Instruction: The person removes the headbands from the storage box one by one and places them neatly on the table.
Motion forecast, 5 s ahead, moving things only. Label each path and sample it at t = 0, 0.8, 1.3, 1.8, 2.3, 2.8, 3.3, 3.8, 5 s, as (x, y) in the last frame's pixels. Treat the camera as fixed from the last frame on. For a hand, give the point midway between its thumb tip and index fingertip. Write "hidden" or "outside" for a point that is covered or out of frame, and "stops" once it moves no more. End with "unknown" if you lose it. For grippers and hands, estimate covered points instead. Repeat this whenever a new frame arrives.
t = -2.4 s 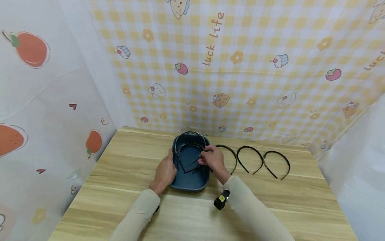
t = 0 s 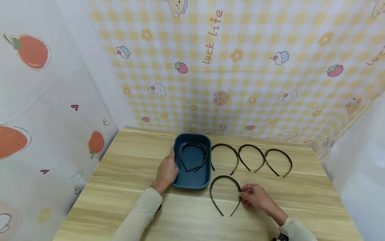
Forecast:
black ridged headband: (193, 156) (193, 156) (193, 156) (193, 156) (192, 154) (189, 154) (189, 154) (189, 152) (222, 158)
right hand: (239, 195) (214, 164) (195, 163) (195, 162) (197, 156) (197, 153) (195, 152) (197, 151) (235, 158)

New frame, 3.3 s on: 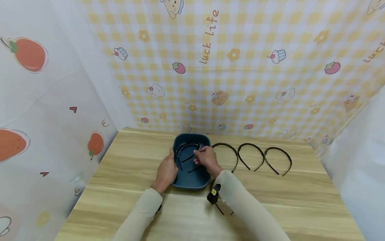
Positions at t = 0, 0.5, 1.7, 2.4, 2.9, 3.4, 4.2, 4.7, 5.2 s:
black ridged headband: (188, 154) (188, 152) (222, 157) (240, 171) (250, 181) (257, 189) (257, 192) stops
right hand: (194, 152) (196, 150) (234, 157) (254, 171) (264, 182) (272, 191) (272, 196) (264, 184) (228, 166)

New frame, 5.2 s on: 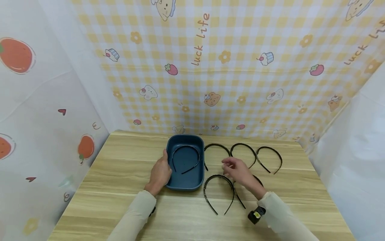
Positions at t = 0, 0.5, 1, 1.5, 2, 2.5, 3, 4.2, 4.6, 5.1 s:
thin black headband: (185, 159) (185, 159) (185, 159) (183, 156) (181, 154) (181, 154) (181, 154) (217, 164) (232, 167) (254, 174)
right hand: (220, 165) (192, 162) (190, 162) (189, 156) (187, 155) (187, 154) (191, 154) (230, 159) (245, 163) (267, 172)

